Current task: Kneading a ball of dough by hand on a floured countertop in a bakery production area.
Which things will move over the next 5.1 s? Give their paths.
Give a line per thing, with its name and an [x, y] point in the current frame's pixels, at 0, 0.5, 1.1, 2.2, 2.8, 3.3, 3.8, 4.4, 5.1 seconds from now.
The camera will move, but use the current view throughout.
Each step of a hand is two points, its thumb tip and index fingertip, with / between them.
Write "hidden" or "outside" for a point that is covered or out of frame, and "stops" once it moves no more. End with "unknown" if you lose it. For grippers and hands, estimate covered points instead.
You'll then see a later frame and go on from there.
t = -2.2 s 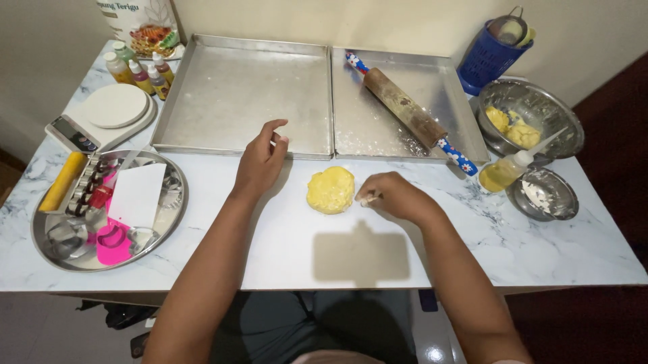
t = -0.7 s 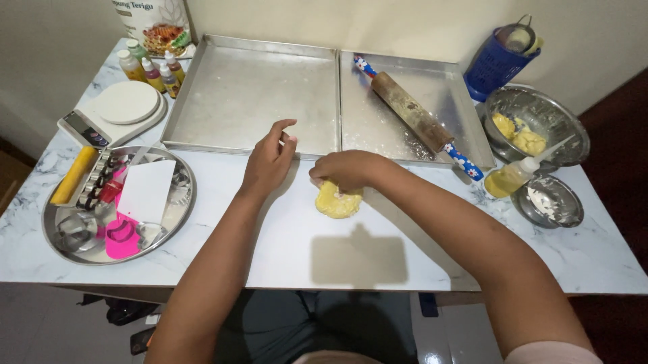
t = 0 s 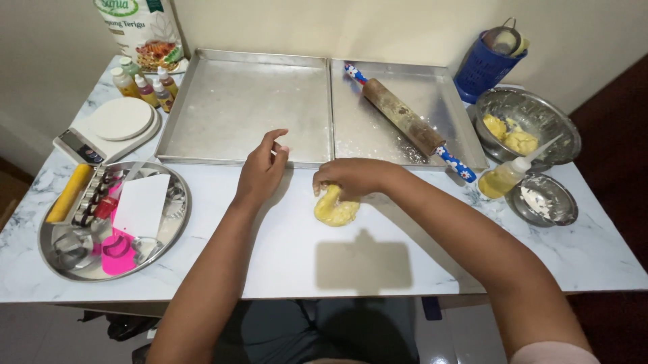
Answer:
yellow dough ball: [335, 207] [330, 211] [349, 203] [333, 189] [334, 187] [328, 191] [328, 194] [335, 185] [328, 192]
right hand: [343, 202]/[319, 192] [334, 227]/[306, 215] [355, 201]/[335, 194] [341, 202]/[339, 181] [344, 197]/[330, 181] [337, 202]/[326, 185] [344, 214]/[318, 180] [338, 189]/[317, 179] [343, 198]/[321, 170]

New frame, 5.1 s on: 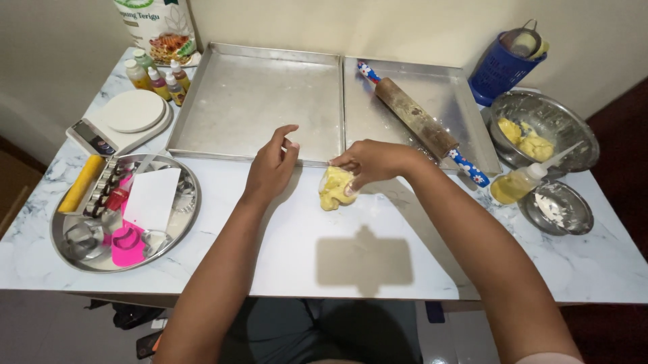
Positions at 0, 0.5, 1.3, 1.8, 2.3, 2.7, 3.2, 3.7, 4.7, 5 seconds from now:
yellow dough ball: [337, 188] [326, 191] [351, 195] [350, 199] [346, 200] [351, 196] [351, 198] [349, 199] [362, 187] [366, 190]
right hand: [352, 195]/[330, 167] [334, 186]/[326, 175] [355, 198]/[331, 175] [357, 201]/[341, 185] [354, 193]/[343, 187] [367, 205]/[330, 172] [360, 198]/[324, 180] [349, 188]/[331, 156] [373, 207]/[357, 171] [382, 198]/[363, 167]

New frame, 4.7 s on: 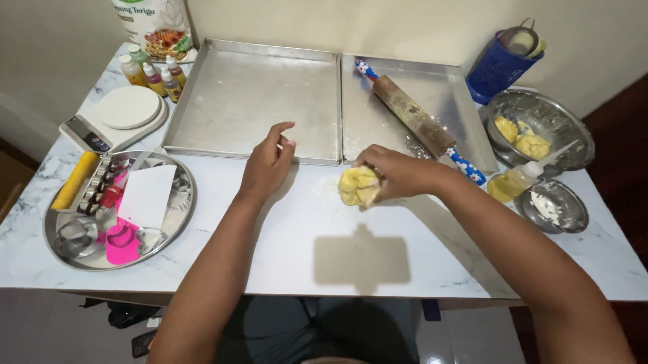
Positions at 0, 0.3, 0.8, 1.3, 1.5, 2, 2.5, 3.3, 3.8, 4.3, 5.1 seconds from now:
yellow dough ball: [358, 186] [363, 189] [359, 188] [350, 188] [352, 188] [357, 190] [348, 195] [349, 202] [331, 165] [324, 188] [326, 187]
right hand: [369, 206]/[353, 170] [379, 196]/[360, 166] [371, 192]/[359, 178] [362, 185]/[356, 176] [363, 185]/[357, 174] [368, 180]/[348, 164] [363, 205]/[354, 188] [360, 207]/[335, 197] [338, 173]/[323, 140] [331, 202]/[310, 171] [339, 196]/[315, 170]

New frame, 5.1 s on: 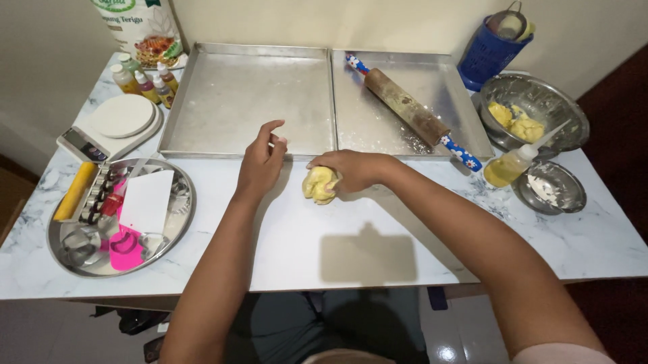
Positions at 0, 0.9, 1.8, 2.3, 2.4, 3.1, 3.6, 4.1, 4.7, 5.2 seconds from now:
right hand: [334, 193]/[309, 168] [328, 184]/[317, 168] [331, 171]/[306, 147] [342, 156]/[309, 145] [335, 163]/[308, 147] [343, 157]/[307, 148] [336, 171]/[313, 143] [332, 169]/[315, 140] [352, 173]/[345, 133] [359, 169]/[336, 141]

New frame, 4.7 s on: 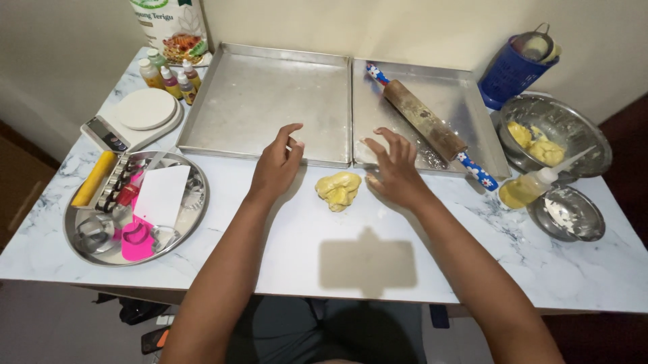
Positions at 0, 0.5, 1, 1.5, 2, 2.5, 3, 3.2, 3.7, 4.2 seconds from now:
yellow dough ball: [338, 190] [338, 190] [338, 190] [338, 191] [354, 198] [352, 199] [349, 200] [343, 179] [324, 199] [353, 169]
left hand: [301, 145]/[300, 127] [300, 144]/[298, 125] [299, 144]/[298, 125] [299, 143]/[297, 125] [299, 144]/[298, 127] [300, 143]/[299, 126] [302, 142]/[301, 125] [299, 142]/[297, 125] [289, 136]/[285, 117] [290, 136]/[287, 119]
right hand: [369, 180]/[365, 140] [376, 176]/[355, 147] [375, 174]/[368, 141] [349, 205]/[344, 180] [355, 198]/[344, 163] [357, 210]/[342, 178] [353, 207]/[345, 183] [343, 185]/[347, 160] [334, 203]/[322, 186] [358, 173]/[364, 153]

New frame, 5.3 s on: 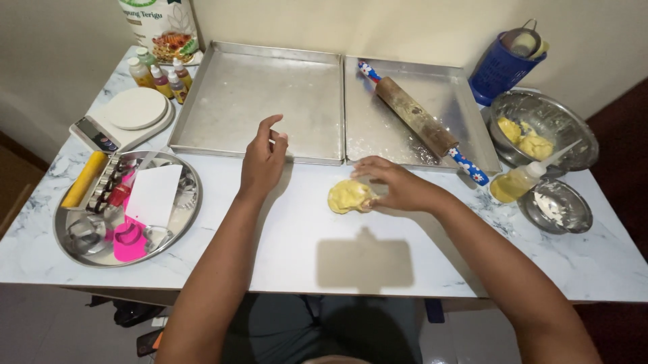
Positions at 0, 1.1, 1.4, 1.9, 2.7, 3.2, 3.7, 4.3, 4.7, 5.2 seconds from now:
yellow dough ball: [350, 196] [346, 195] [348, 198] [343, 197] [329, 195] [327, 202] [378, 191] [385, 204] [380, 201] [369, 197]
right hand: [365, 212]/[349, 178] [359, 209]/[333, 182] [359, 201]/[343, 177] [348, 207]/[343, 186] [343, 199]/[339, 186] [335, 212]/[319, 198] [383, 208]/[367, 167] [396, 207]/[373, 173] [384, 211]/[371, 190] [374, 200]/[371, 185]

